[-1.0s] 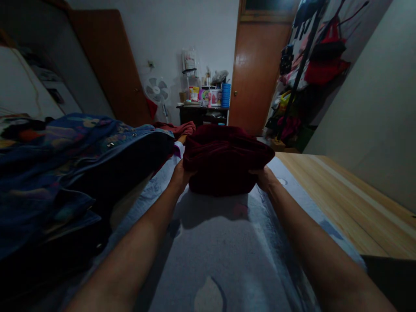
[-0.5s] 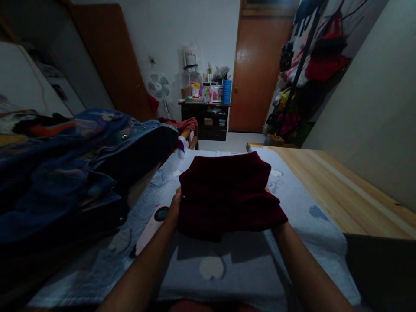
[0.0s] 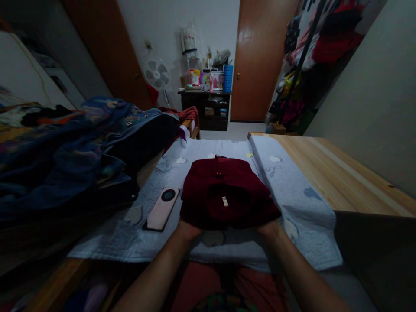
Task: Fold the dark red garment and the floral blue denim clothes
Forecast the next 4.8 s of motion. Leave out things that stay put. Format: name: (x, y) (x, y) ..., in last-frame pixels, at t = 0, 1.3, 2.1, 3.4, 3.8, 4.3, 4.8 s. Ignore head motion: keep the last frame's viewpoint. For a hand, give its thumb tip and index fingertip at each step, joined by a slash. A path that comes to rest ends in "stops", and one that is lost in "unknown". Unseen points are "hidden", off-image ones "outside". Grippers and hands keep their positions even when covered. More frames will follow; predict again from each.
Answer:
dark red buttoned garment: (224, 191) (224, 196) (224, 194) (222, 200) stops
left hand: (197, 196)/(206, 193) (204, 200)/(206, 185) (222, 211)/(223, 192) (195, 185)/(196, 186) (195, 188)/(196, 187) (196, 199)/(191, 184) (215, 211)/(213, 192)
right hand: (253, 197)/(245, 195) (255, 195)/(248, 186) (229, 209)/(228, 193) (217, 184)/(219, 170) unknown

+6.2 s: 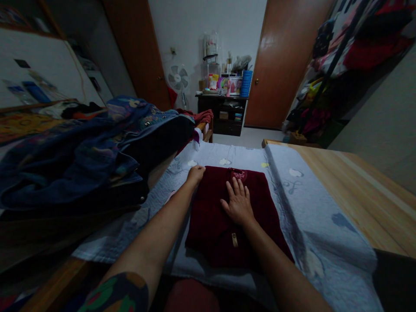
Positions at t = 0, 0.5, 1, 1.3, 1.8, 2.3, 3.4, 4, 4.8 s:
left hand: (205, 169)/(206, 170) (207, 170)/(207, 166) (203, 168)/(203, 168) (196, 169)/(197, 171) (191, 183)/(189, 194) (200, 182)/(197, 167) (242, 204)/(240, 185) unknown

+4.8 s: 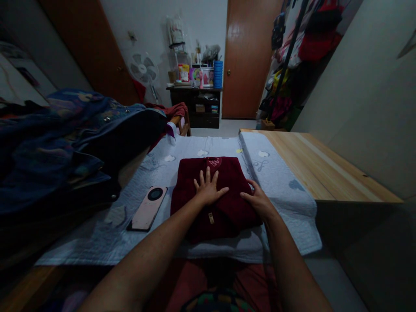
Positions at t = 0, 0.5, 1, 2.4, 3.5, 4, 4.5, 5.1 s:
right hand: (240, 194)/(243, 182) (239, 202)/(243, 185) (245, 203)/(246, 187) (218, 175)/(215, 175) (210, 179)/(210, 167) (211, 179)/(210, 167) unknown

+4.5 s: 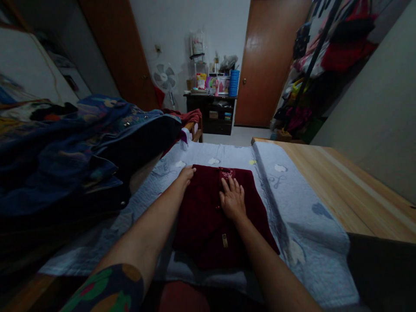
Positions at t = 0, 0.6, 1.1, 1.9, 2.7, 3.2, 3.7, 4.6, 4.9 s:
left hand: (200, 168)/(201, 166) (207, 193)/(205, 179) (213, 207)/(206, 189) (216, 212)/(220, 204) (212, 206)/(213, 204) (223, 201)/(227, 188) (230, 208)/(227, 190) unknown

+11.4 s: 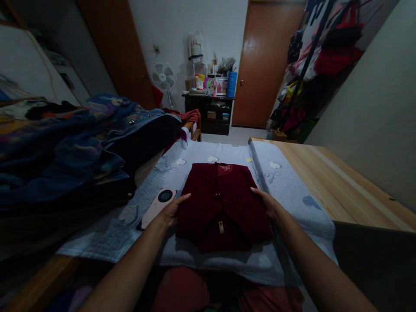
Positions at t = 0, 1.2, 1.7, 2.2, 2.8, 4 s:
left hand: (192, 197)/(198, 197) (209, 223)/(210, 217) (215, 221)/(217, 219) (213, 220)/(215, 216) (215, 225)/(216, 221) (199, 202)/(200, 200)
right hand: (249, 190)/(244, 192) (259, 211)/(253, 212) (260, 212)/(257, 210) (244, 188)/(243, 182) (219, 162)/(224, 169) (235, 162)/(236, 165)

